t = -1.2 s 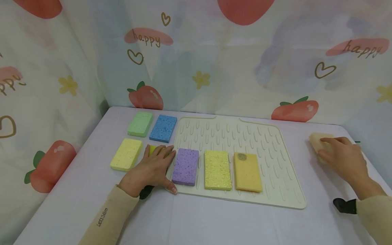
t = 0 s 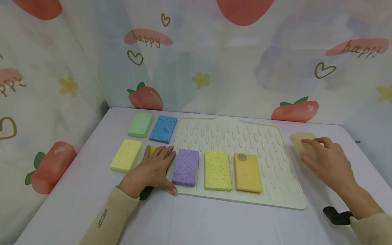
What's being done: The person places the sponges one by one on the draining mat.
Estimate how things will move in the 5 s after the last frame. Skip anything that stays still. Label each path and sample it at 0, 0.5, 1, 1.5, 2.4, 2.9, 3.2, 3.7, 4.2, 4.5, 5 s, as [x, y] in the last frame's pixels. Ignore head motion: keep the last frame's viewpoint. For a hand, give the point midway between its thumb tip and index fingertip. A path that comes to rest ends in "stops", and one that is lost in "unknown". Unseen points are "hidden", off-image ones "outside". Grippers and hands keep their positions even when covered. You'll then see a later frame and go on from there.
beige sponge: [305, 146] [298, 150] [291, 155] [285, 162] [279, 172] stops
bright yellow scouring sponge: [154, 154] [154, 154] [154, 154] [154, 154] [154, 154] [154, 154] [154, 154] [154, 154] [154, 154] [154, 154] [160, 161]
right hand: [309, 148] [303, 152] [296, 157] [289, 161] [276, 172] [275, 172] [289, 161] [293, 153] [293, 161] stops

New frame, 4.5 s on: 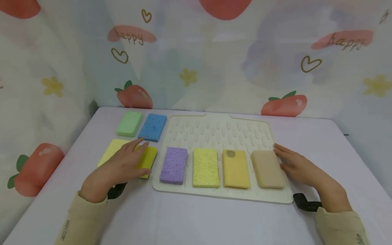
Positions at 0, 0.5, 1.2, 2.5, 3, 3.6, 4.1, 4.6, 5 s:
bright yellow scouring sponge: [145, 161] [146, 161] [142, 151] [197, 132] [213, 131] [238, 133] [247, 134] [257, 133] [260, 133]
left hand: [158, 157] [159, 160] [153, 149] [210, 138] [226, 137] [251, 138] [263, 138] [268, 138] [268, 139]

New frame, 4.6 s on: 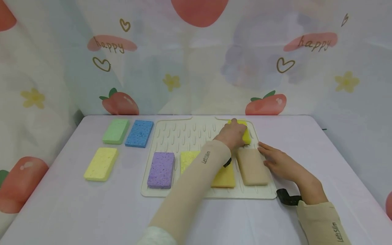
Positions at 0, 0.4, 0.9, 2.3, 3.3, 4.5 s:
left hand: [251, 137] [251, 137] [248, 133] [174, 143] [132, 154] [122, 161]

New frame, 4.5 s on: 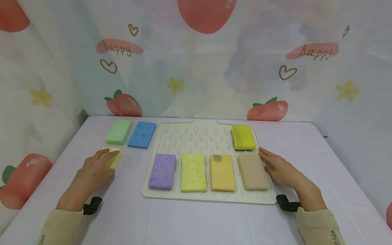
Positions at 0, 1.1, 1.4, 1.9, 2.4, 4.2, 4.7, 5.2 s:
pale yellow sponge: [107, 161] [123, 150] [133, 144] [144, 140] [154, 138] [198, 136] [210, 136] [217, 135]
left hand: [124, 161] [138, 150] [146, 146] [158, 144] [168, 141] [214, 142] [225, 141] [234, 140]

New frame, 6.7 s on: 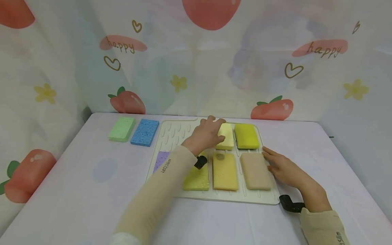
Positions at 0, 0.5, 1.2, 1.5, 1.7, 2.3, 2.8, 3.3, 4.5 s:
blue sponge: [145, 133] [145, 133] [145, 133] [145, 133] [145, 133] [145, 131] [145, 131] [145, 131] [168, 126]
left hand: [232, 129] [223, 126] [195, 127] [180, 127] [173, 128] [161, 130] [160, 131] [159, 131] [181, 125]

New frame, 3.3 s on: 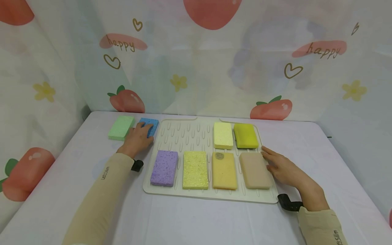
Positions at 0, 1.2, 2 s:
blue sponge: [145, 130] [169, 125] [186, 127]
left hand: [159, 130] [181, 124] [199, 127]

